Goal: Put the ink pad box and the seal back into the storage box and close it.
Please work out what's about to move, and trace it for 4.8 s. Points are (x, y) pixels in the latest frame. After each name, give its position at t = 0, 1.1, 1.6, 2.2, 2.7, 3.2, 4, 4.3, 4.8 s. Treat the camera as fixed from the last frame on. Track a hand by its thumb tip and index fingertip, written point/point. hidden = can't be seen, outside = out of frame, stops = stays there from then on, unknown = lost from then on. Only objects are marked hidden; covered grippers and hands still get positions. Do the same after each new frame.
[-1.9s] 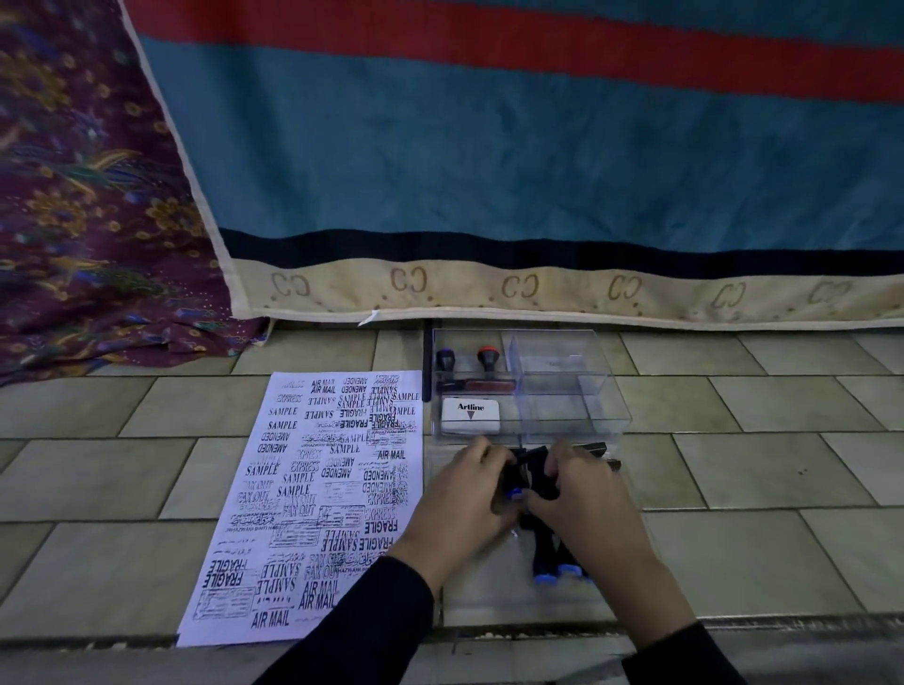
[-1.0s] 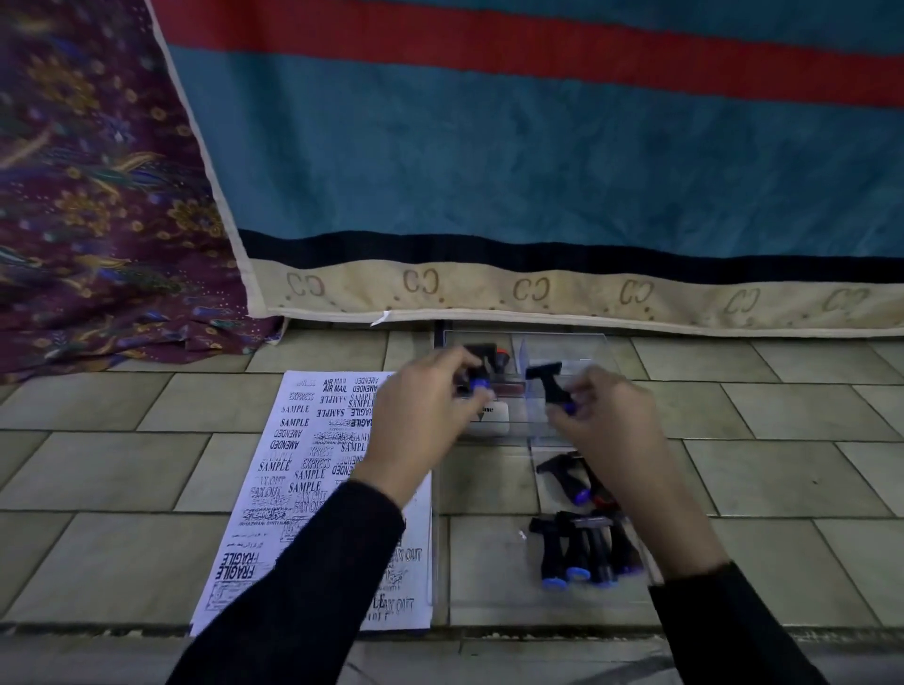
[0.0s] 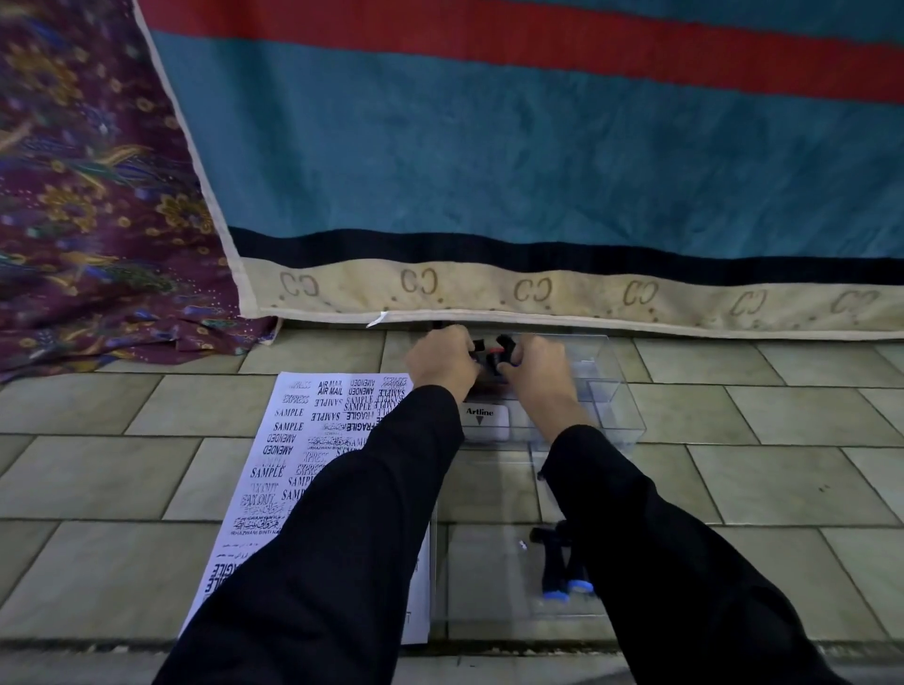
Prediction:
black stamp with indigo cap: hidden (569, 485) (562, 488) (586, 350) (573, 363) (573, 367) stops
black stamp with blue cap: (552, 564) (548, 568) (549, 561) (546, 343) hidden hidden (547, 372) stops
left hand: (478, 361)/(473, 346) (573, 601)/(564, 542) (540, 600)/(539, 581) (553, 357)/(547, 339) (538, 359)/(548, 352) (539, 350)/(544, 354) (573, 441)/(571, 418) (586, 602)/(578, 546) (586, 614)/(574, 568)
right hand: (503, 364)/(516, 364) (577, 500)/(588, 492) (561, 496)/(575, 486) (586, 363)/(599, 356) (579, 364)/(591, 362) (589, 364)/(595, 357) (593, 397)/(593, 393) (599, 547)/(626, 543) (592, 564)/(615, 578)

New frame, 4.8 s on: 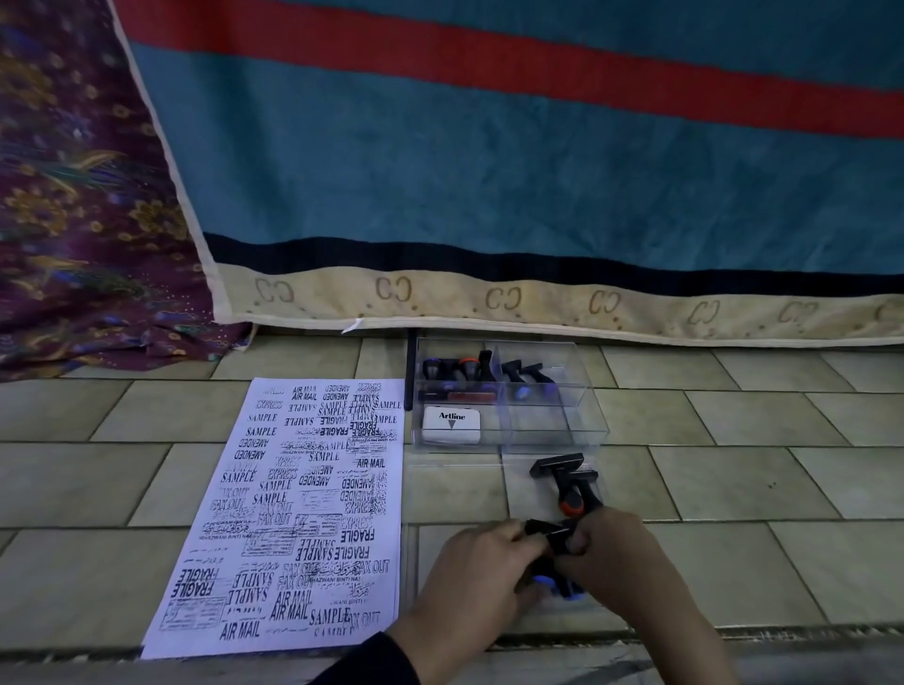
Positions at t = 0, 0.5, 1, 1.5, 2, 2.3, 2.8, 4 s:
black stamp with blue cap: (542, 559) (516, 413) (520, 363) (532, 371) stops
black stamp with dark blue tip: (566, 561) (581, 427) (552, 353) (552, 372) stops
black stamp with purple cap: (590, 555) (590, 555) (590, 555) (590, 555) (590, 555) (590, 555) (590, 555) (557, 461)
black stamp with small blue tip: (589, 489) (589, 489) (589, 489) (589, 489) (589, 489) (589, 489) (594, 504) (607, 448)
left hand: (550, 608)/(539, 564) (528, 432)/(523, 407) (523, 364)/(516, 354) (526, 368)/(517, 363) (528, 368)/(515, 374) (519, 369)/(519, 360) (572, 532)/(563, 497) (564, 484)/(567, 438)
right hand: (556, 560)/(577, 572) (571, 439)/(585, 450) (551, 360)/(563, 366) (558, 369)/(567, 365) (564, 371)/(569, 366) (573, 366)/(569, 375) (582, 477)/(592, 471) (608, 446)/(613, 464)

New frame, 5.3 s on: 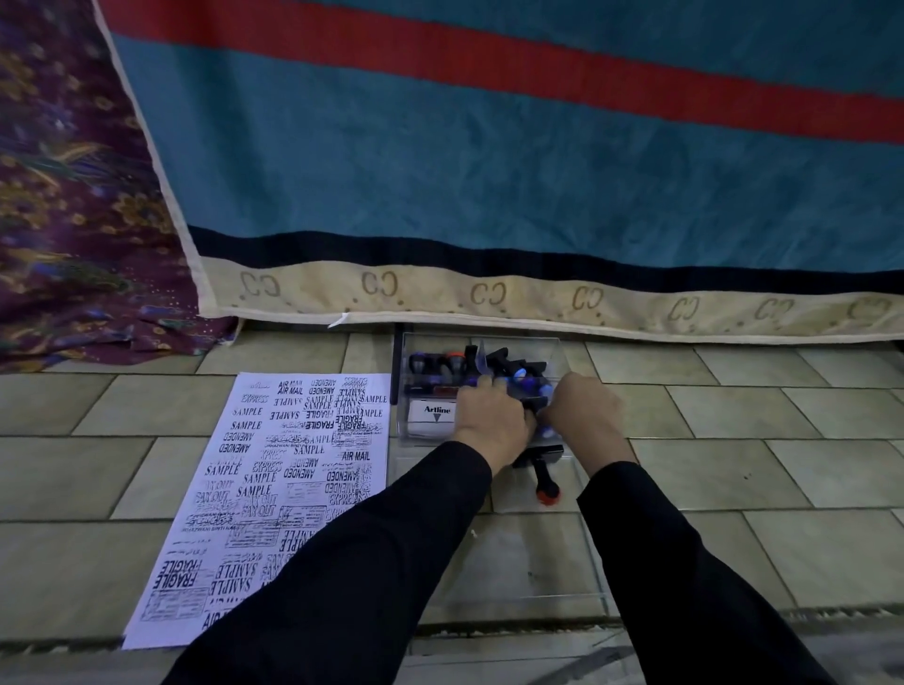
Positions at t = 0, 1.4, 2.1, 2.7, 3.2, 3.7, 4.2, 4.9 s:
black stamp with purple cap: (525, 410) (503, 409) (503, 409) (503, 409) (503, 409) hidden hidden hidden
black stamp with orange cap: (542, 475) (535, 389) (524, 404) stops
clear plastic lid: (497, 523) (497, 523) (497, 523) (497, 520) (500, 536) (493, 383) (490, 376) (487, 376)
left hand: (530, 404)/(503, 402) (342, 447)/(338, 432) (342, 446)/(340, 433) (399, 490)/(391, 497) (379, 535)/(378, 528) (386, 383)/(386, 369) (402, 372)/(401, 364) (403, 372)/(406, 364)
right hand: (550, 406)/(565, 396) (530, 404)/(547, 406) (525, 407)/(540, 418) (582, 488)/(601, 492) (604, 521)/(612, 543) (590, 388)/(585, 398) (582, 363)/(571, 367) (578, 369)/(572, 370)

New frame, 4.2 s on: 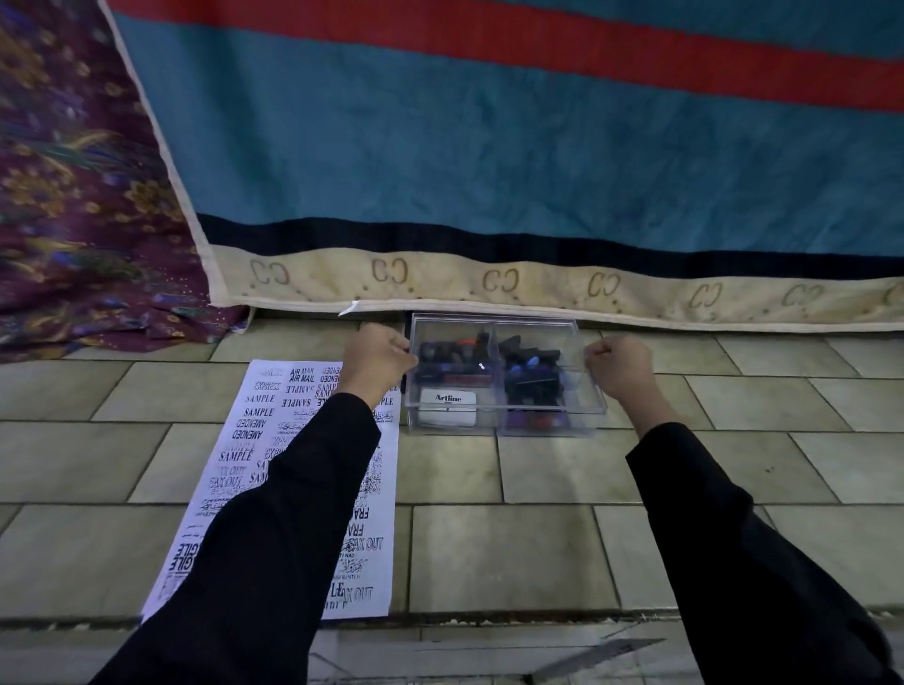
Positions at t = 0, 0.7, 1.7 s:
black stamp with indigo cap: (480, 347) (480, 347) (485, 390)
black stamp with orange cap: (538, 400) (538, 400) (550, 446)
clear plastic lid: (501, 364) (499, 364) (511, 415)
clear compartment storage box: (500, 380) (500, 380) (510, 428)
left hand: (413, 360)/(412, 353) (413, 361)/(416, 353) (414, 410)/(410, 403)
right hand: (597, 352)/(586, 356) (593, 358)/(587, 359) (604, 415)/(595, 408)

